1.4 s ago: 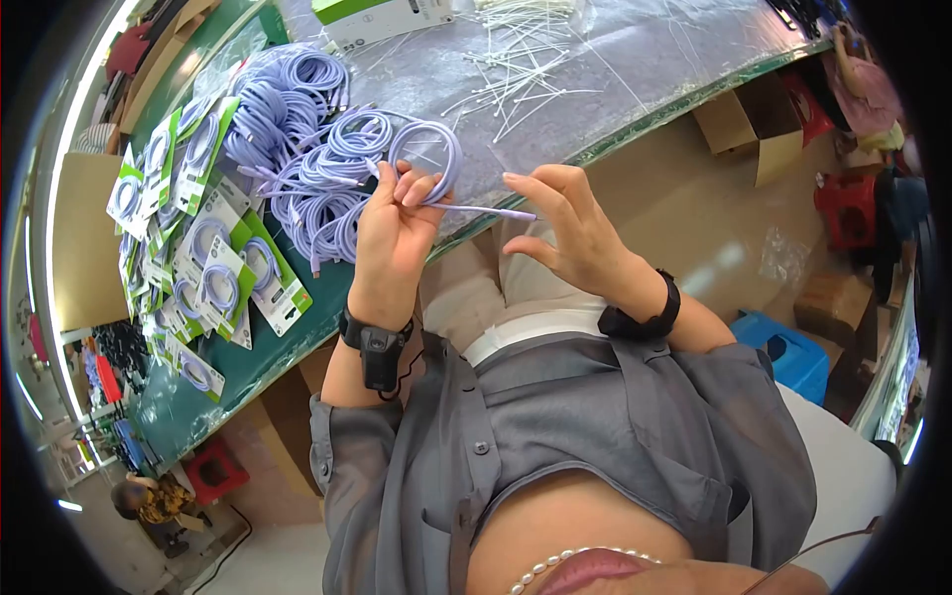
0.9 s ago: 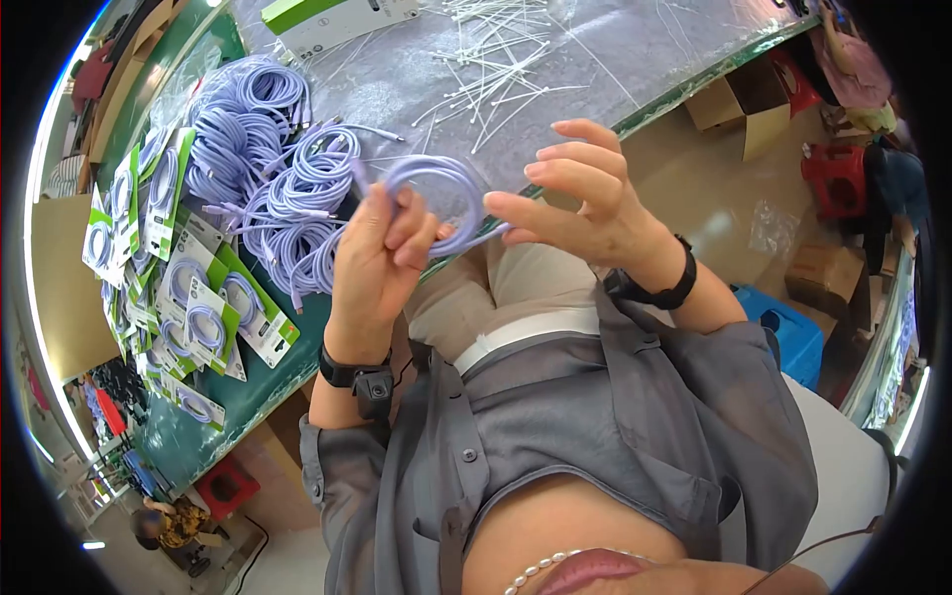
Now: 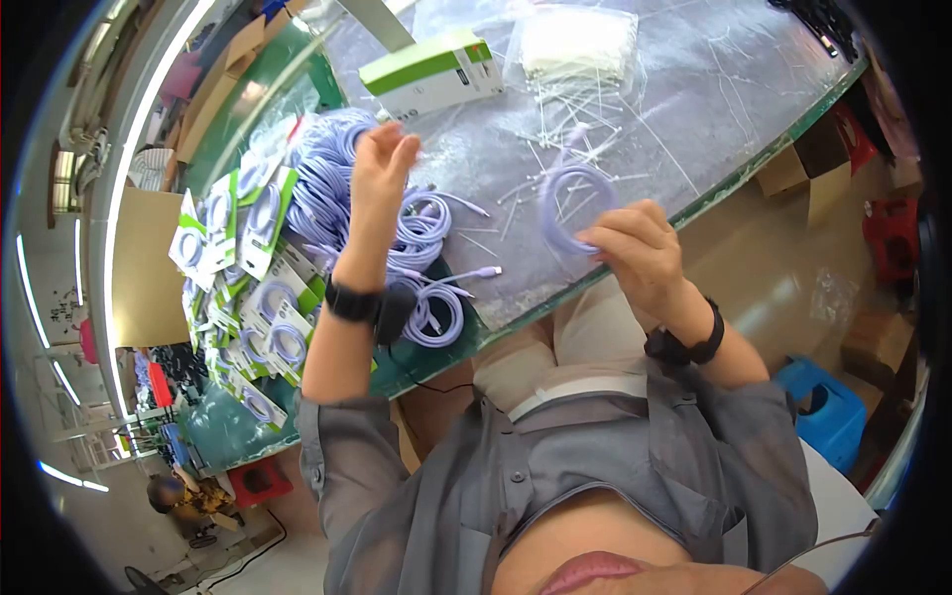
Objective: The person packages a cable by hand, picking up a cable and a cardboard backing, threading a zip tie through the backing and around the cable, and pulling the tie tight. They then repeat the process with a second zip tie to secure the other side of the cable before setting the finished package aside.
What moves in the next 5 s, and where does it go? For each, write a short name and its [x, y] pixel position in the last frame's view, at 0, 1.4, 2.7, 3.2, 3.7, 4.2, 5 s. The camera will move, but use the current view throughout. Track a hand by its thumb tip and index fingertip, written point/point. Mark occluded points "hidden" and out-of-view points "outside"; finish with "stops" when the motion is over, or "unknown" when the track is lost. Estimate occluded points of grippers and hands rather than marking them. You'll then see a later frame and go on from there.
coiled lavender USB cable: [577, 208] [495, 173] [512, 277] [504, 293] [479, 294] [457, 266] [460, 268]
green and white backing card: [433, 80] [480, 189] [515, 229] [505, 246] [485, 265] [484, 251] [495, 235]
left hand: [408, 139]/[399, 130] [412, 154]/[424, 142] [508, 307]/[507, 266] [504, 325]/[480, 284] [481, 320]/[450, 283] [461, 301]/[443, 269] [465, 299]/[468, 265]
right hand: [594, 262]/[586, 245] [528, 226]/[502, 207] [579, 305]/[547, 307] [562, 328]/[542, 326] [552, 316]/[536, 297] [598, 186]/[599, 183] [606, 174]/[605, 168]

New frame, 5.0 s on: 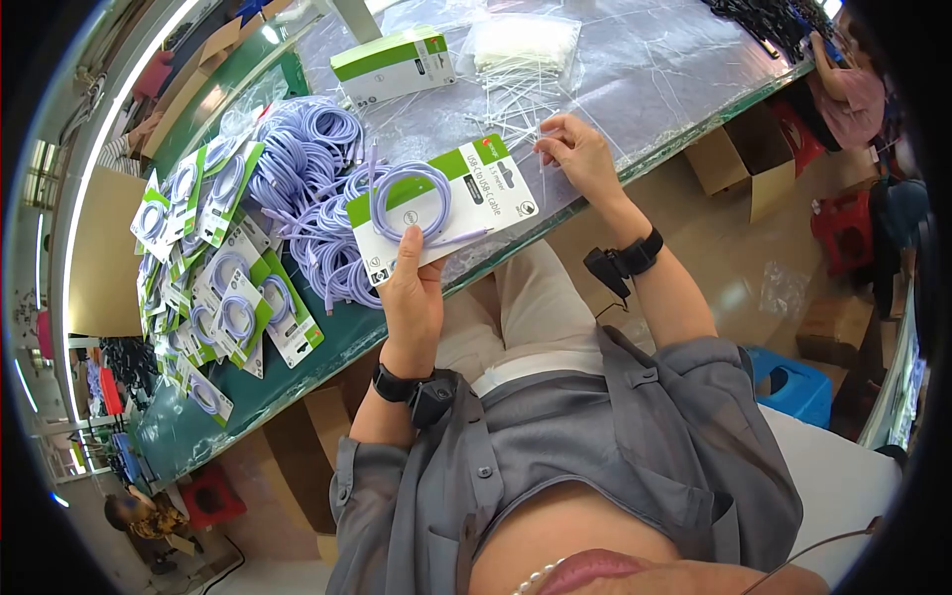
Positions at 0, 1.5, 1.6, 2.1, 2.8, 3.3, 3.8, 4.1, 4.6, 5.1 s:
coiled lavender USB cable: [409, 204] [432, 192] [425, 189] [408, 185] [407, 188] [417, 194] [427, 200] [431, 203] [434, 205] [461, 216]
green and white backing card: [442, 207] [450, 203] [448, 200] [445, 172] [435, 173] [410, 166] [473, 200] [476, 209] [468, 214] [472, 227]
white zip tie: [528, 143] [467, 188] [475, 199] [475, 233] [459, 233] [455, 235] [450, 233] [459, 244] [483, 275] [494, 292]
left hand: [413, 230]/[416, 205] [439, 225]/[419, 198] [435, 219]/[420, 194] [398, 212]/[417, 204] [400, 215]/[420, 202] [393, 216]/[413, 199] [422, 227]/[441, 207] [438, 232]/[443, 218] [442, 240]/[436, 218] [459, 253]/[444, 225]
right hand: [543, 139]/[542, 136] [504, 203]/[505, 203] [501, 211]/[505, 206] [512, 250]/[519, 248] [498, 248]/[507, 249] [499, 249]/[509, 251] [495, 238]/[497, 225] [505, 241]/[498, 224] [504, 263]/[501, 247] [515, 256]/[491, 237]

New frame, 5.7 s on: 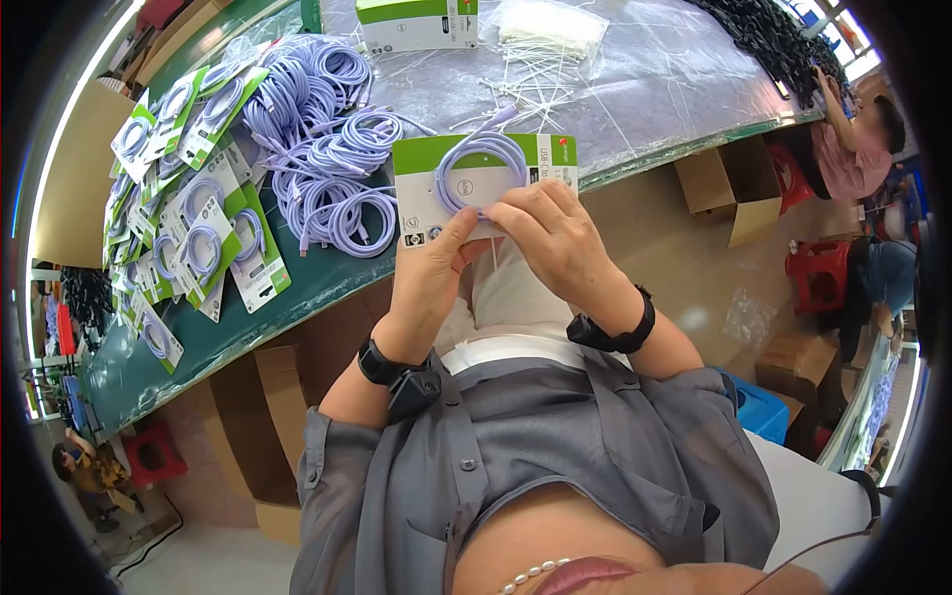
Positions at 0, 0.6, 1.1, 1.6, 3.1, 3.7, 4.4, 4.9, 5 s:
coiled lavender USB cable: [482, 176] [553, 231] [610, 261] [650, 277] [487, 177] [507, 186] [499, 185] [498, 187] [485, 178]
green and white backing card: [485, 184] [526, 218] [542, 235] [556, 249] [468, 166] [479, 172] [514, 187] [510, 191] [504, 183]
white zip tie: [494, 256] hidden hidden hidden [511, 202] [520, 210] [501, 237] [489, 233] [485, 221]
left hand: [470, 212]/[463, 183] [505, 257]/[501, 228] [508, 269]/[533, 253] [515, 273]/[555, 279] [468, 216]/[430, 176] [484, 221]/[458, 192] [480, 222]/[479, 188] [477, 229]/[479, 196] [472, 222]/[473, 189]
right hand: [510, 236]/[498, 217] [514, 251]/[515, 237] [515, 262]/[512, 219] [532, 273]/[511, 226] [536, 231]/[533, 213] [537, 233]/[533, 212] [523, 215]/[521, 187] [483, 224]/[497, 180] [497, 221]/[503, 186]

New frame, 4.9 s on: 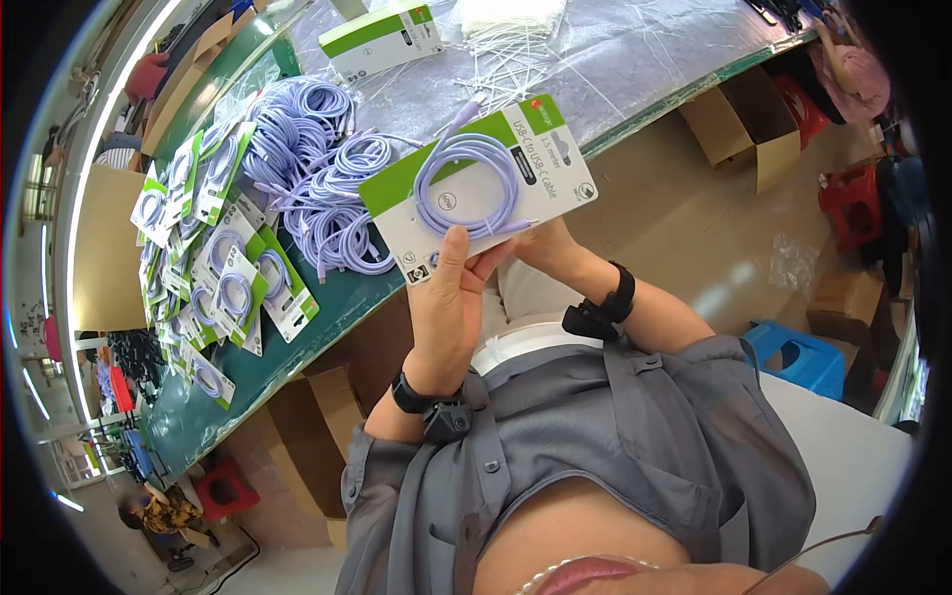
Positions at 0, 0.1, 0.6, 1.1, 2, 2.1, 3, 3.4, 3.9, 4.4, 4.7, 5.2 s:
coiled lavender USB cable: [466, 184] [454, 179] [456, 178] [449, 191] [457, 207] [458, 205] [450, 246] [473, 261] [492, 273] [445, 213] [455, 212] [458, 218]
green and white backing card: [479, 186] [473, 179] [456, 184] [453, 193] [468, 201] [466, 203] [440, 230] [474, 254] [491, 269] [430, 211] [435, 214] [439, 225]
white zip tie: [488, 228] [477, 217] hidden hidden [476, 247] [477, 242] hidden hidden hidden hidden hidden hidden
left hand: [452, 229]/[453, 197] [447, 224]/[448, 192] [447, 218]/[448, 189] [440, 234]/[439, 200] [444, 252]/[448, 223] [442, 251]/[444, 219] [416, 248]/[418, 218] [425, 242]/[439, 219] [447, 246]/[461, 236] [419, 223]/[431, 214] [432, 239]/[438, 226] [451, 252]/[446, 233]
right hand: [481, 220]/[483, 175] [491, 215]/[487, 180] [505, 218]/[498, 197] [500, 225]/[481, 209] [491, 231]/[473, 214] [480, 223]/[465, 208] [465, 207]/[455, 203] [461, 251]/[431, 235] [471, 266]/[465, 247] [455, 258]/[450, 235] [479, 244]/[472, 239] [481, 247]/[474, 245]

